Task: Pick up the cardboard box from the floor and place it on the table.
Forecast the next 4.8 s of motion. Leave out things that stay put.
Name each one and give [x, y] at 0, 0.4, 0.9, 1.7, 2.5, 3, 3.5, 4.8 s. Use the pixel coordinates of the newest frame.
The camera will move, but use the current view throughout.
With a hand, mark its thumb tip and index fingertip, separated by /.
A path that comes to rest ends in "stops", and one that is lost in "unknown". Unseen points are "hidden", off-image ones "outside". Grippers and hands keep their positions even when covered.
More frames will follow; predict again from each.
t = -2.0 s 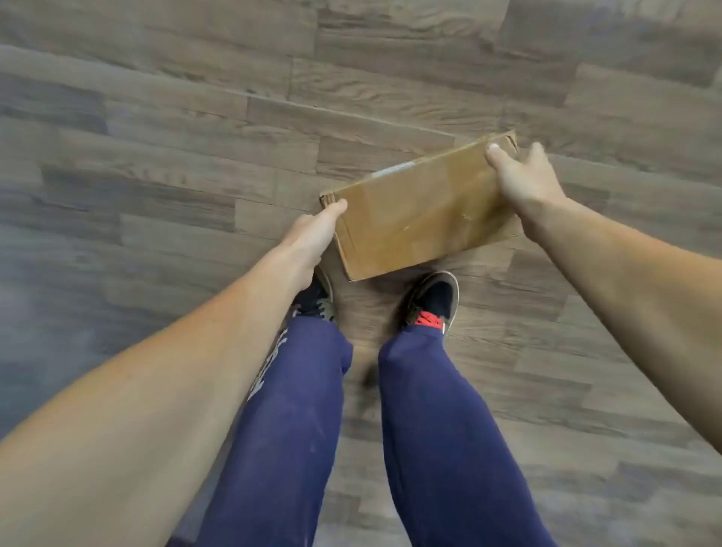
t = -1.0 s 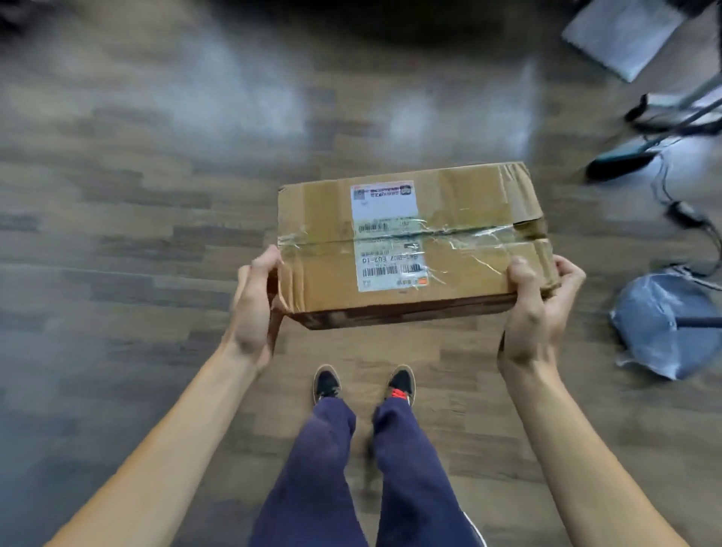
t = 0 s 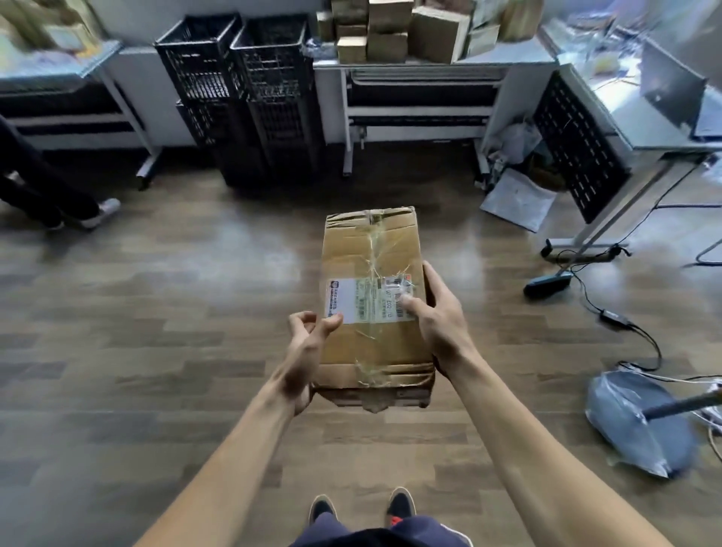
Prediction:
wide taped cardboard box with crosswise white label: [373, 305] [388, 292] [386, 253] [367, 158] [392, 128] [394, 100] [375, 52] outside
left hand: [345, 310]/[325, 314] [374, 292]/[367, 309] [370, 249]/[366, 279] [332, 142]/[319, 173] [352, 112]/[334, 122] [355, 88]/[349, 99] [342, 41]/[335, 54] outside
right hand: [404, 300]/[407, 262] [420, 282]/[428, 264] [447, 276]/[455, 260] [422, 162]/[435, 159] [440, 110]/[431, 123] [437, 78]/[426, 91] [412, 35]/[404, 45] outside

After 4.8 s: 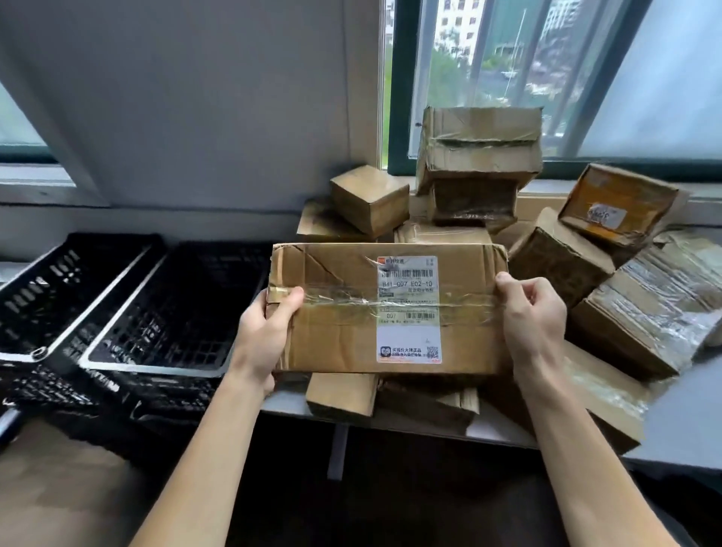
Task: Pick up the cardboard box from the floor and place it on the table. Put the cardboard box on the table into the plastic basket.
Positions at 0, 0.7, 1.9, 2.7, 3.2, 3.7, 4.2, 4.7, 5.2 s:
wide taped cardboard box with crosswise white label: [389, 308] outside outside outside [313, 204] [274, 315] [217, 335] [82, 344] [59, 295]
left hand: [298, 287]/[300, 288] outside outside outside [235, 182]/[241, 194] [189, 300]/[211, 310] [127, 326]/[149, 338] outside/[28, 337] outside/[12, 287]
right hand: [506, 270]/[502, 291] outside outside outside [419, 176]/[423, 170] [374, 282]/[374, 279] [306, 292]/[304, 293] [174, 308]/[175, 311] [133, 270]/[139, 273]

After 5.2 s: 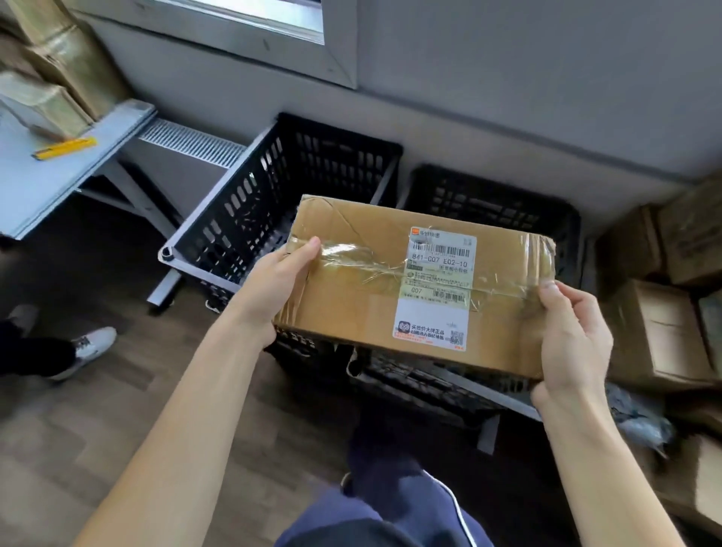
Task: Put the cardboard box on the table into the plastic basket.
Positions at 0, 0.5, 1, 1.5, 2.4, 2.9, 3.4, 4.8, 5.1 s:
wide taped cardboard box with crosswise white label: [415, 285] [343, 174] [295, 125] [315, 132] [321, 171] [324, 184] [327, 196] [309, 193] [309, 193]
left hand: [321, 234]/[330, 243] [263, 124]/[271, 136] [238, 98]/[241, 109] [261, 108]/[261, 118] [281, 148]/[270, 128] [303, 179]/[304, 167] [307, 193]/[307, 178] [354, 138]/[356, 120] [488, 195]/[482, 162]
right hand: [549, 281]/[542, 280] [435, 175]/[437, 174] [360, 123]/[369, 119] [372, 137]/[384, 136] [357, 183]/[371, 174] [354, 206]/[365, 178] [354, 222]/[365, 190] [399, 148]/[430, 137] [541, 227]/[583, 209]

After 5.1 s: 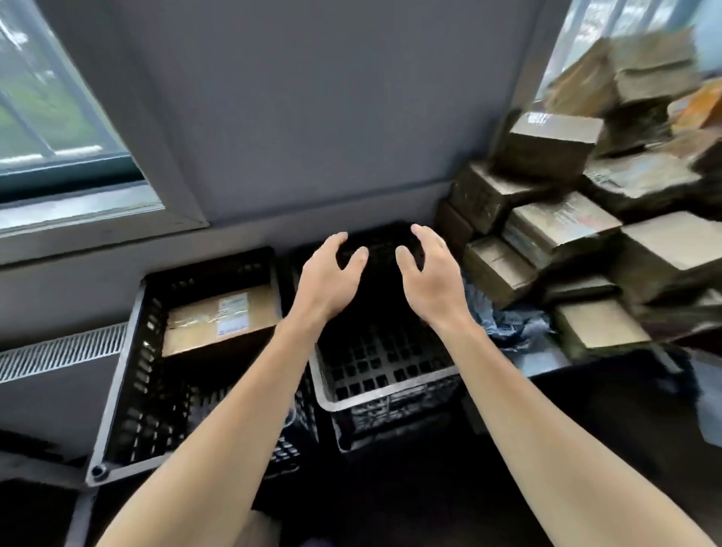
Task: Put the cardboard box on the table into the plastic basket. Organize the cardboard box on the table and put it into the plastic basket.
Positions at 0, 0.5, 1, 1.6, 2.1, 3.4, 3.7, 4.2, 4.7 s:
left hand: [361, 248]/[343, 231] [563, 221]/[540, 201] [675, 185]/[654, 172] outside outside outside outside/[698, 218] outside outside
right hand: [401, 248]/[414, 227] [587, 226]/[602, 209] [692, 190]/[711, 178] outside outside outside outside outside outside

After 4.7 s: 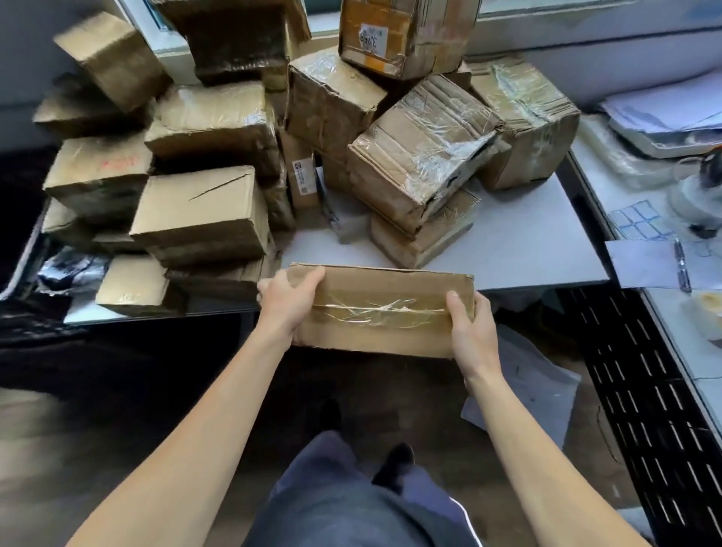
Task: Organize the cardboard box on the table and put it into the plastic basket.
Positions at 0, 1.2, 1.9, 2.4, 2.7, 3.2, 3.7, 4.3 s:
long taped cardboard box with lengthwise white label: [379, 311] [313, 300] [313, 305] [315, 303] [316, 299] [320, 290] [328, 262] [303, 266]
left hand: [325, 261]/[300, 271] [221, 282]/[232, 292] [224, 281]/[253, 287] [220, 273]/[241, 280] [228, 275]/[245, 298] [272, 311]/[283, 307] [291, 298]/[303, 294] [287, 275]/[263, 270]
right hand: [453, 290]/[461, 286] [390, 275]/[402, 262] [400, 270]/[408, 275] [395, 280]/[403, 272] [381, 275]/[398, 255] [376, 231]/[394, 222] [327, 243]/[393, 214] [324, 276]/[349, 230]

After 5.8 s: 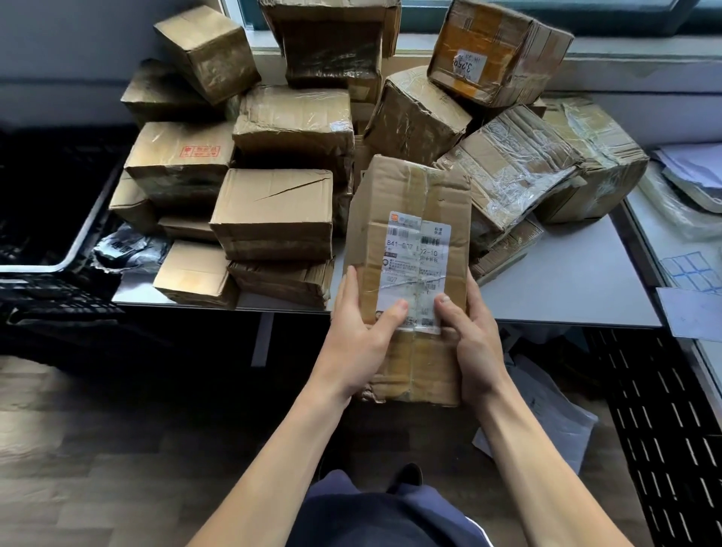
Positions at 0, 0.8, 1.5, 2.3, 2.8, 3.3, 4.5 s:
long taped cardboard box with lengthwise white label: [412, 280] [394, 274] [341, 335] [191, 466] outside outside outside
left hand: [410, 294]/[376, 260] [394, 301]/[372, 266] [335, 360]/[327, 330] [177, 509]/[176, 458] outside outside outside
right hand: [434, 298]/[444, 262] [418, 300]/[434, 250] [366, 359]/[386, 308] [226, 493]/[248, 417] outside outside outside

